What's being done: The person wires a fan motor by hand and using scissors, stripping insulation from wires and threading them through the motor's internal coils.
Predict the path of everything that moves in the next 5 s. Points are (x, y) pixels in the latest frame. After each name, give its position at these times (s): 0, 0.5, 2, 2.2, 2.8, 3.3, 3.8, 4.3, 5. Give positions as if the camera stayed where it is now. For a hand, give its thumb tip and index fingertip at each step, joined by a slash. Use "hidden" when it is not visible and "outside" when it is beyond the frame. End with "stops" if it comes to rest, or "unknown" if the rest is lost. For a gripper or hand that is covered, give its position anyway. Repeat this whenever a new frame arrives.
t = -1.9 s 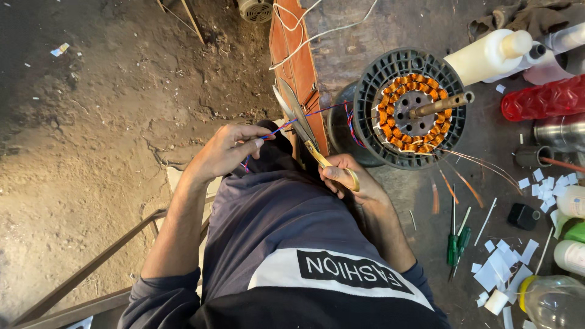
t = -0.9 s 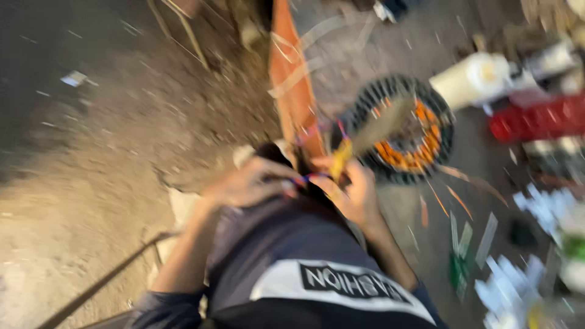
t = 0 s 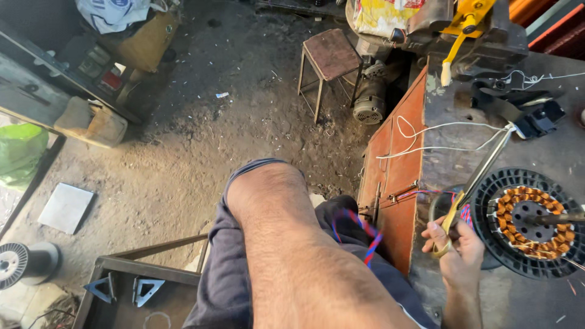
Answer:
gold-handled scissors: (459, 198) (436, 205) (476, 234) (484, 233) (432, 254) (429, 252) (428, 249) (429, 245) (428, 256)
red and blue wire pair: (370, 239) (348, 245) (414, 237) (425, 232) (413, 202) (416, 205) (417, 207) (407, 202) (404, 205)
left hand: (326, 176)/(330, 178) (352, 194)/(358, 198) (414, 240)/(415, 242) (417, 234)/(418, 233) (424, 212)/(417, 205) (416, 212)/(416, 203) (422, 214)/(419, 206) (417, 212)/(412, 206) (403, 210)/(407, 206)
right hand: (434, 226)/(434, 224) (414, 232)/(413, 232) (423, 244)/(438, 239) (429, 243)/(440, 240) (415, 280)/(427, 277) (409, 287)/(431, 278) (407, 270)/(434, 277) (409, 263)/(436, 278) (415, 282)/(432, 274)

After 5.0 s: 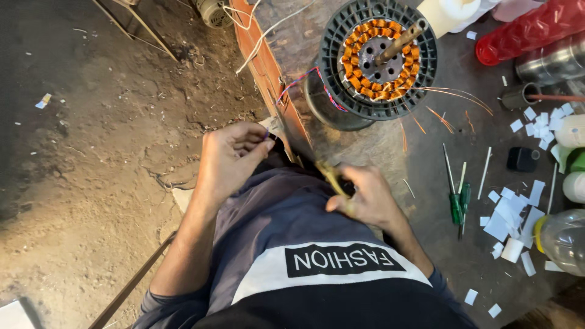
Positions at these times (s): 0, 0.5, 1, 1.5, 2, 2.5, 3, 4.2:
gold-handled scissors: (322, 166) (312, 163) (312, 159) (311, 159) (300, 123) (297, 118) (312, 148) (319, 149)
red and blue wire pair: (269, 139) (279, 137) (282, 139) (276, 137) (275, 150) (310, 173) (282, 147) (279, 152)
left hand: (271, 145)/(271, 137) (275, 143)/(282, 141) (275, 152)/(282, 146) (270, 152)/(279, 148) (268, 154)/(272, 155) (280, 169)/(291, 180) (248, 101)/(258, 107) (282, 121)/(271, 119)
right hand: (323, 201)/(335, 179) (312, 209)/(336, 188) (311, 192)/(334, 178) (311, 185)/(334, 178) (297, 145)/(308, 156) (303, 164)/(301, 157) (317, 186)/(317, 179) (322, 189)/(329, 175)

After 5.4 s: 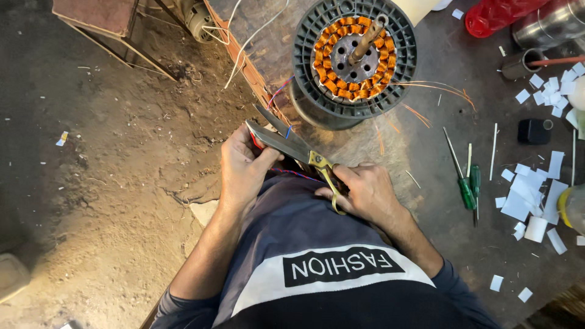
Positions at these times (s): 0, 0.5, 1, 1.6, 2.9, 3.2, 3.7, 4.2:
gold-handled scissors: (316, 159) (317, 158) (319, 168) (307, 169) (314, 160) (354, 169) (435, 160) (435, 143)
red and blue wire pair: (279, 170) (280, 171) (272, 175) (275, 145) (281, 152) (284, 140) (320, 147) (329, 153)
left hand: (278, 144)/(274, 133) (277, 144)/(268, 138) (270, 146)/(268, 140) (271, 155)/(281, 148) (280, 151)/(286, 146) (272, 141)/(276, 137) (312, 151)/(311, 146) (323, 160)/(322, 155)
right hand: (317, 196)/(338, 180) (318, 192)/(337, 179) (325, 209)/(337, 181) (318, 210)/(336, 184) (316, 193)/(335, 178) (360, 211)/(375, 189) (416, 191)/(421, 184) (417, 177)/(429, 165)

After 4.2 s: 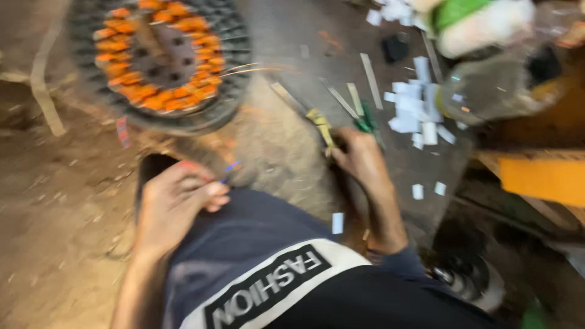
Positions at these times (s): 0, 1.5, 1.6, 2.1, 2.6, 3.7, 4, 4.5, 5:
gold-handled scissors: (316, 118) (298, 139) stops
red and blue wire pair: (219, 176) (345, 127) (303, 193) (220, 201) (228, 214) (215, 206) (188, 211) (129, 240) (196, 209)
left hand: (216, 187)/(212, 181) (131, 193)/(133, 193) (141, 195)/(144, 191) (213, 205)/(223, 200) (222, 218)/(232, 218) (215, 211)/(216, 207) (158, 224)/(166, 221) outside (139, 219)/(140, 208)
right hand: (325, 150)/(332, 133) (439, 154)/(438, 145) (391, 181)/(389, 166) (221, 205)/(215, 193) (236, 213)/(234, 206) (228, 211)/(217, 188) (213, 215)/(203, 204) (256, 182)/(252, 180) (233, 193)/(232, 189)

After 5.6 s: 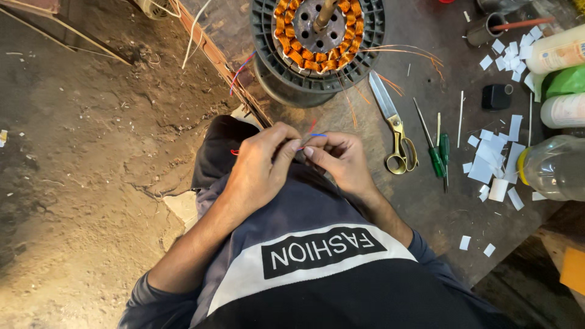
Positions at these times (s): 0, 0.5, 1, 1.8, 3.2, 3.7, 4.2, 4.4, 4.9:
red and blue wire pair: (304, 142) (304, 143) (308, 141) (309, 140) (286, 158) (284, 153) (292, 154) (289, 155) (296, 140)
left hand: (295, 142)/(295, 141) (299, 141)/(298, 139) (301, 144)/(301, 142) (302, 145)/(303, 144) (270, 174)/(274, 169) (276, 175)/(278, 164) (276, 168)/(280, 159) (275, 175)/(278, 163) (282, 158)/(286, 145)
right hand: (306, 149)/(302, 149) (307, 147)/(302, 149) (306, 149)/(304, 150) (311, 146)/(314, 136) (301, 148)/(301, 145) (306, 144)/(305, 145) (305, 143)/(305, 142) (306, 140)/(304, 141) (316, 135)/(314, 135)

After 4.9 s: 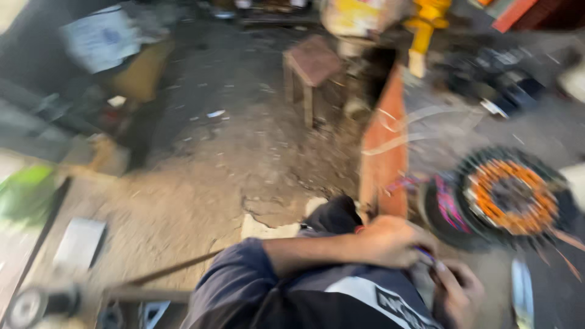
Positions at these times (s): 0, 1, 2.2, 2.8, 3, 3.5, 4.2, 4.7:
red and blue wire pair: (428, 255) (453, 255) (465, 258) (470, 307) outside (523, 196) outside outside
fan motor stator with copper coils and shaft: (512, 196) (512, 196) (512, 196) (512, 196) (512, 196) (486, 211) (476, 220) (480, 235)
left hand: (423, 259)/(430, 252) (457, 262)/(457, 263) (426, 182)/(423, 179) (478, 252)/(492, 196) (467, 300)/(511, 254) (462, 306)/(502, 267) (523, 273)/(507, 168) (538, 292)/(524, 173)
right hand: (438, 265)/(434, 264) (437, 269)/(442, 251) (477, 247)/(464, 240) (489, 299)/(475, 293) (563, 318)/(548, 309) (538, 204)/(543, 197) outside outside

